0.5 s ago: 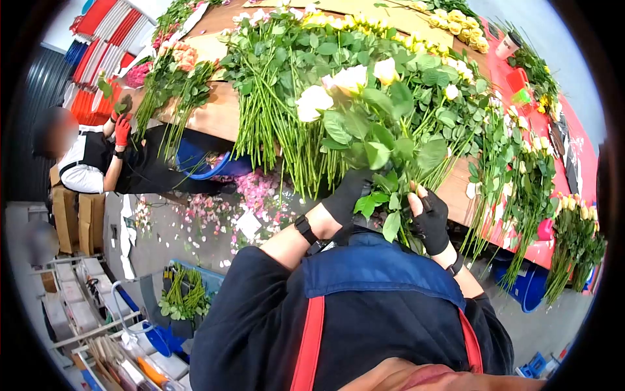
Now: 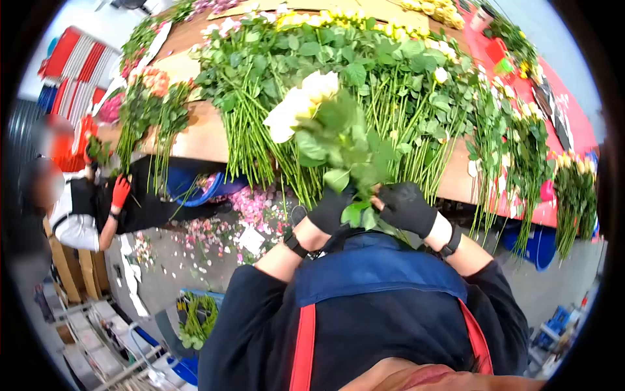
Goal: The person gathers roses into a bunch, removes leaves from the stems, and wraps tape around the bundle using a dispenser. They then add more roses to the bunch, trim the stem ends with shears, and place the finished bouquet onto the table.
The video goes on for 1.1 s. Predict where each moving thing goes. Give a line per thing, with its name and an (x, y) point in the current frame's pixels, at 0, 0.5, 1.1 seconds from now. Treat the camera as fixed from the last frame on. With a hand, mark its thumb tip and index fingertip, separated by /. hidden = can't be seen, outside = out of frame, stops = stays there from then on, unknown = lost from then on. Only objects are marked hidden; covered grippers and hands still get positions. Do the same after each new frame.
bunch of cream and yellow roses: (342, 156) (265, 158) (263, 142)
single long-stemmed white rose: (430, 119) (420, 115) (304, 139)
left hand: (362, 194)/(377, 182) (273, 171)/(284, 170) (277, 158)/(289, 152)
right hand: (377, 200)/(379, 192) (403, 104)/(410, 106) (320, 190)/(322, 182)

